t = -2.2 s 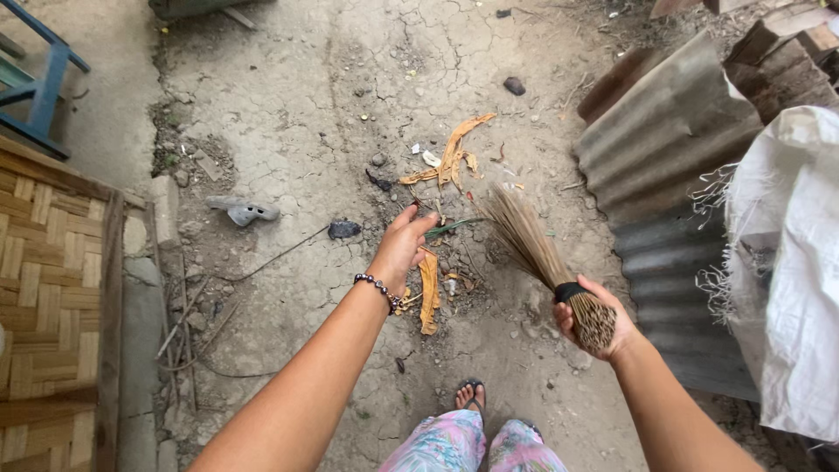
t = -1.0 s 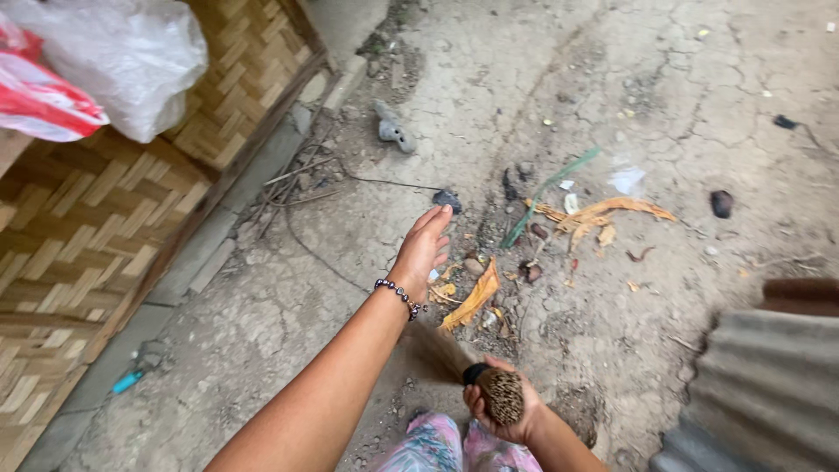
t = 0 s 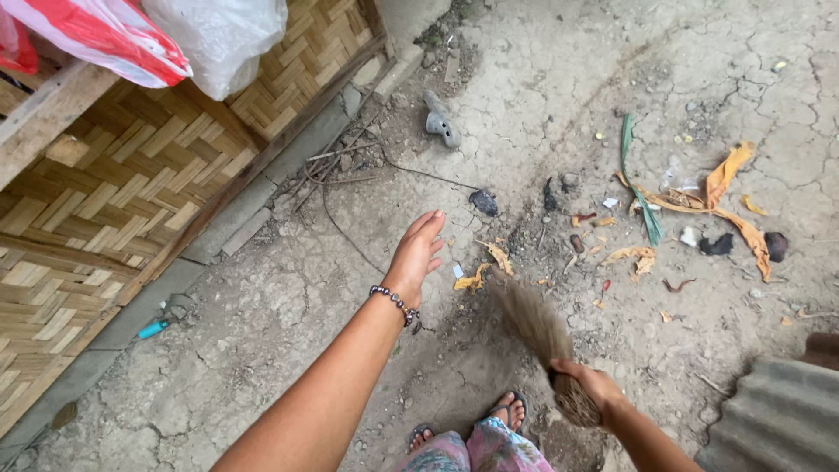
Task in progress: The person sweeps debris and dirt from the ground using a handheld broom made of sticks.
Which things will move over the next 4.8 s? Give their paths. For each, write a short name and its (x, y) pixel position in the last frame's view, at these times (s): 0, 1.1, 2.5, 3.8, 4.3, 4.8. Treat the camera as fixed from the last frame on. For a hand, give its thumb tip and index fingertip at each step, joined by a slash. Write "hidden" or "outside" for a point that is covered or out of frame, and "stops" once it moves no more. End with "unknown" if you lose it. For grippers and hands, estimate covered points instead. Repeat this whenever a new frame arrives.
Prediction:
stick broom: (551, 349) (441, 373) (651, 341) (419, 295) (456, 281) (565, 220)
dark blue crumpled scrap: (484, 202) (484, 202) (484, 202) (484, 202) (502, 194) (526, 183)
left hand: (438, 215)/(436, 213) (384, 235)/(386, 234) (431, 235)/(428, 233) (283, 270)/(297, 268) (285, 261)/(300, 259) (311, 256)/(324, 255)
right hand: (555, 361)/(558, 375) (466, 350)/(457, 379) (694, 354)/(660, 368) (441, 286)/(438, 297) (478, 276)/(468, 287) (554, 248)/(552, 254)

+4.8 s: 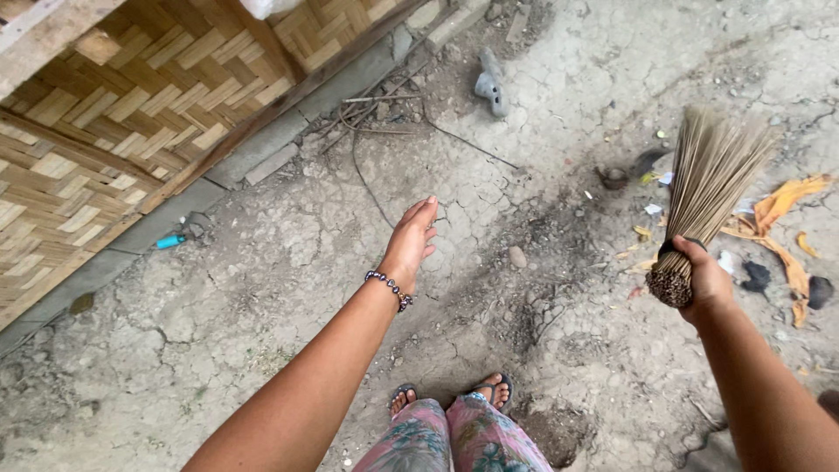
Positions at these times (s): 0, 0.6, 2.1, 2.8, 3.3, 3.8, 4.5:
stick broom: (697, 210) (699, 275) (693, 225) (629, 219) (561, 287) (650, 248) (805, 295)
long green leaf: (697, 185) (697, 185) (697, 185) (697, 185) (697, 185) (697, 185) outside
long curved orange leaf: (784, 257) (784, 257) (784, 257) (784, 257) (784, 257) (784, 257) outside
broad orange leaf: (784, 199) (784, 199) (784, 199) (784, 199) (784, 199) (784, 199) outside
dark blue crumpled scrap: (645, 163) (732, 79) stops
left hand: (430, 202)/(430, 203) (465, 205)/(461, 205) (446, 167)/(446, 173) (440, 131)/(444, 140) (486, 122)/(484, 132) (544, 150)/(535, 157) (614, 187)/(595, 188)
right hand: (679, 238)/(667, 245) (708, 279)/(694, 287) (690, 238)/(674, 241) (674, 217)/(642, 222) (615, 278)/(584, 290) (678, 270)/(648, 280) (827, 319)/(786, 318)

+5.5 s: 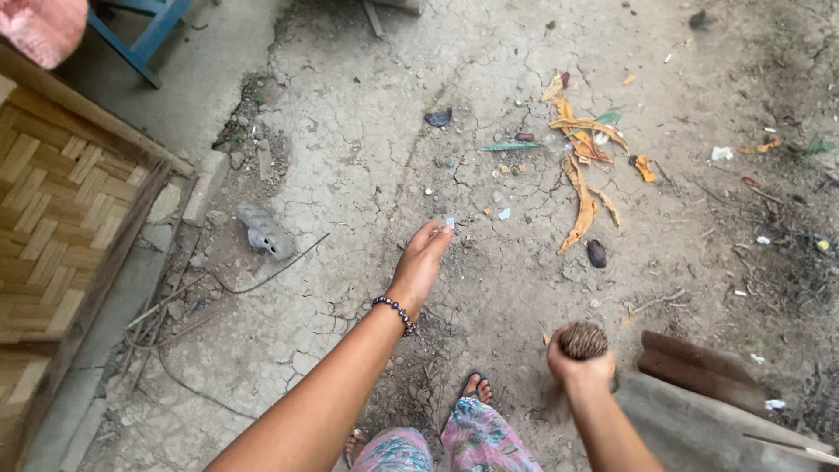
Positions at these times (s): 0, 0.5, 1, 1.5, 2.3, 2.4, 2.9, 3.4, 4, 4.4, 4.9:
stick broom: (579, 347) (581, 298) (608, 259) (640, 305) outside (835, 462) outside (765, 260) (792, 258) (736, 214) (643, 129)
left hand: (446, 231)/(438, 224) (450, 248)/(444, 239) (495, 245)/(489, 237) (581, 202)/(569, 200) (676, 186)/(655, 188) (694, 199)/(669, 198) (780, 208)/(744, 204) (749, 155)/(720, 157) (719, 95)/(700, 106) (678, 58)/(659, 72) (641, 54)/(626, 66)
right hand: (603, 335)/(584, 321) (606, 315)/(573, 311) (654, 298)/(612, 297) (666, 303)/(645, 298) outside outside outside (834, 300)/(773, 303) (813, 258)/(785, 264) (765, 235)/(723, 236) (673, 146)/(645, 153)

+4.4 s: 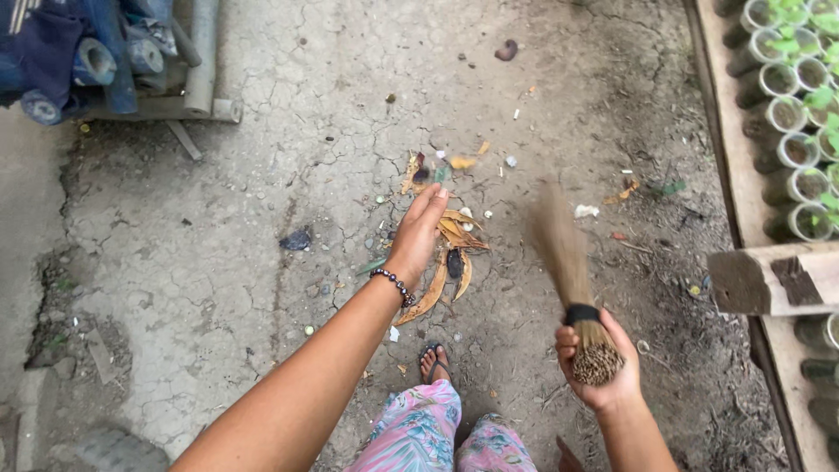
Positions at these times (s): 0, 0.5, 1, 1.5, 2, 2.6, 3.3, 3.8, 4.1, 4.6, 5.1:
stick broom: (574, 291) (459, 225) (438, 298) (545, 214) (534, 178) (641, 177) (651, 161) (548, 91) (619, 108) (517, 99) (397, 161)
left hand: (440, 193)/(439, 186) (403, 195)/(405, 186) (354, 191)/(362, 184) (372, 164)/(374, 161) (387, 138)/(385, 140) (405, 118)/(399, 124) (415, 97)/(411, 106) (400, 85)/(398, 92) (382, 105)/(380, 112) (317, 147)/(317, 152) (238, 300)/(244, 296)
right hand: (605, 311)/(572, 319) (493, 236)/(471, 250) (453, 279)/(435, 283) (558, 210)/(543, 219) (558, 171)/(538, 185) (648, 160)/(629, 158) (659, 139)/(642, 143) (582, 96)/(564, 121) (624, 91)/(606, 93) (530, 94)/(514, 110) (419, 166)/(422, 182)

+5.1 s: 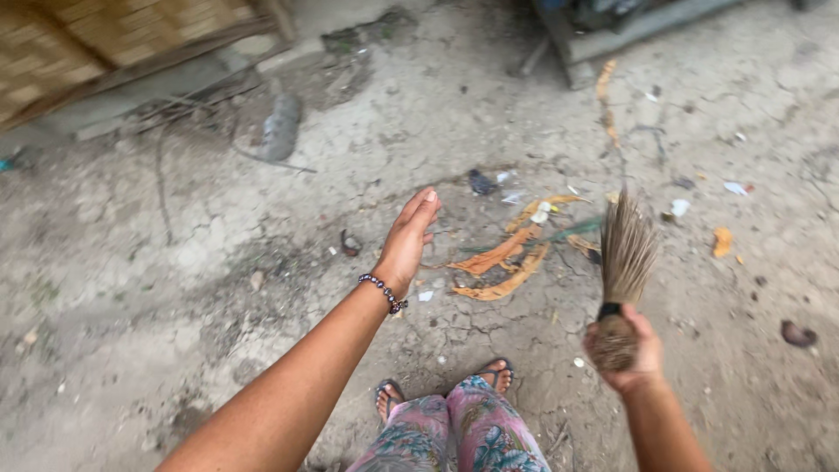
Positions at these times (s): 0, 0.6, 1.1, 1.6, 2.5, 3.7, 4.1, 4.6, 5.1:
stick broom: (621, 282) (441, 298) (437, 319) (556, 306) (391, 245) (278, 218) (338, 228) (473, 225) (404, 290)
broad orange leaf: (496, 254) (496, 254) (626, 154) hidden hidden hidden hidden hidden (709, 136)
dark blue crumpled scrap: (481, 182) (481, 182) (481, 182) (481, 182) (481, 182) (481, 182) (516, 184) (570, 188) (636, 192)
left hand: (430, 198)/(432, 192) (225, 246)/(250, 235) (199, 249)/(229, 239) (180, 261)/(212, 249) (36, 292)/(78, 284) (25, 265)/(66, 257) (62, 241)/(102, 237) (145, 204)/(177, 200) (222, 169)/(244, 167)
right hand: (626, 311)/(605, 315) (496, 298)/(484, 299) (469, 322)/(452, 338) (560, 301)/(548, 304) (386, 231)/(384, 236) (310, 206)/(297, 214) (332, 225)/(337, 234) (507, 218)/(489, 214) (441, 292)/(420, 305)

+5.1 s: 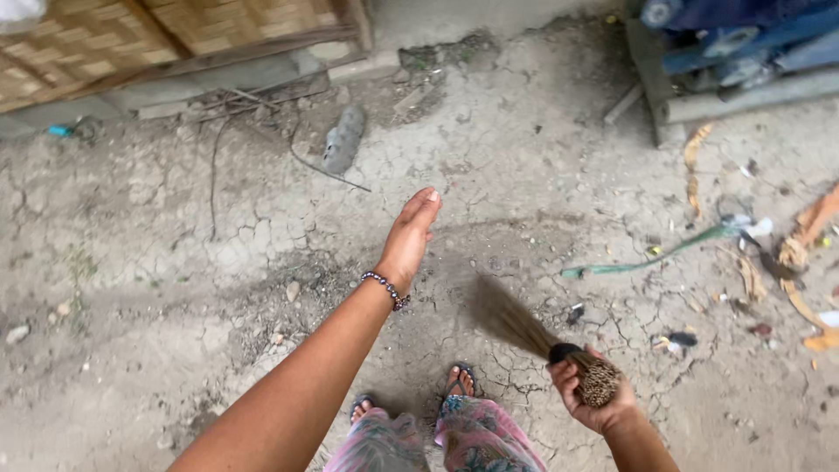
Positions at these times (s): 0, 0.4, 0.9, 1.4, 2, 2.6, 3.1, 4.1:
stick broom: (544, 341) (728, 341) (437, 229) (582, 233) (510, 117) (558, 218) (716, 205) (636, 60)
long green leaf: (655, 258) (655, 258) (655, 258) (655, 258) (655, 258) (655, 258) (638, 269) (745, 155)
left hand: (432, 199)/(432, 192) (461, 209)/(458, 204) (429, 134)/(434, 136) (372, 96)/(383, 104) (399, 59)/(410, 72) (508, 48)/(508, 61) (549, 22)/(542, 39) outside
right hand: (595, 354)/(560, 361) (739, 348)/(709, 342) (463, 221)/(438, 237) (599, 231)/(582, 222) (570, 127)/(544, 119) (607, 223)/(572, 230) (720, 205)/(691, 211) (696, 83)/(672, 57)

